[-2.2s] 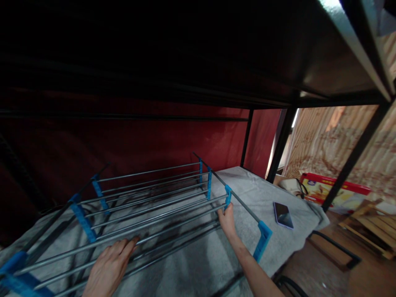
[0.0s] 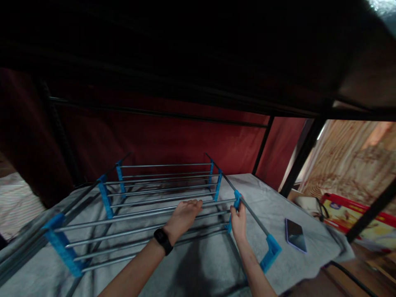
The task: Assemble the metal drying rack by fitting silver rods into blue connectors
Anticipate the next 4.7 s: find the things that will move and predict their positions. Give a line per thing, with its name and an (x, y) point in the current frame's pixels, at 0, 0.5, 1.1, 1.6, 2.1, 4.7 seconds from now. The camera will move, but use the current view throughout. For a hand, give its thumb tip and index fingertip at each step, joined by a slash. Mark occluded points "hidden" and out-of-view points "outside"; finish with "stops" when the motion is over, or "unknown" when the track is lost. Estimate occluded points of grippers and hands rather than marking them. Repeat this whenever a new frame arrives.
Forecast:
silver metal drying rack with blue connectors: (170, 210) (170, 209) (170, 209) (169, 208) (170, 208) (165, 217)
left hand: (200, 210)/(202, 209) (203, 208)/(201, 211) (203, 208)/(201, 208) (202, 207)/(202, 206) (203, 207)/(201, 210) (163, 222)/(161, 222)
right hand: (233, 207)/(238, 196) (231, 208)/(238, 195) (230, 208)/(238, 195) (229, 208)/(238, 195) (230, 208)/(238, 195) (224, 228)/(229, 214)

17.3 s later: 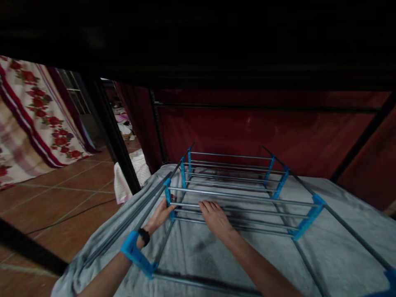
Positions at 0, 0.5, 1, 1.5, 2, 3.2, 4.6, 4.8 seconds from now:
right hand: (206, 214)/(198, 205) (181, 207)/(173, 201) (179, 206)/(172, 206) (175, 205)/(173, 206) (175, 205)/(174, 207) (178, 203)/(180, 204) (300, 244)/(308, 237) (296, 236)/(303, 227)

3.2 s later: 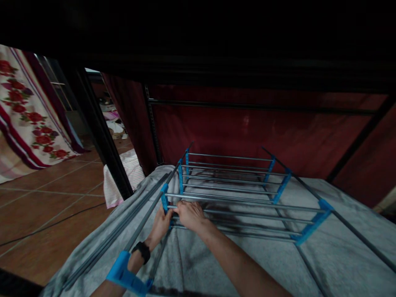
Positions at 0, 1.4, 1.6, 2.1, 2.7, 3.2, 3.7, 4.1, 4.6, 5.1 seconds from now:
silver metal drying rack with blue connectors: (229, 203) (227, 198) (227, 197) (225, 197) (224, 199) (222, 201) (221, 197) stops
right hand: (174, 210)/(177, 210) (304, 250)/(311, 242) (299, 241)/(305, 231) (295, 233)/(294, 231) (293, 233)/(292, 230) (294, 235)/(291, 234) (296, 233)/(292, 232) (296, 232)/(292, 232) (297, 232)/(293, 232) (295, 229)/(293, 232)

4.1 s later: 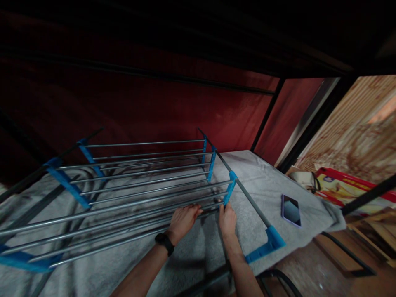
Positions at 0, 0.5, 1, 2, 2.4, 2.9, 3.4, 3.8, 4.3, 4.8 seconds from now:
silver metal drying rack with blue connectors: (150, 194) (150, 193) (150, 194) (153, 195) (160, 197) (161, 196) (155, 195) (154, 196) (154, 196) (160, 194)
left hand: (200, 211)/(201, 211) (200, 211)/(201, 211) (201, 211)/(200, 214) (201, 209)/(200, 213) (183, 225)/(185, 212) (148, 230)/(150, 227) (146, 229)/(150, 223) (145, 229)/(150, 225) (145, 229)/(150, 224) (137, 273)/(148, 255)

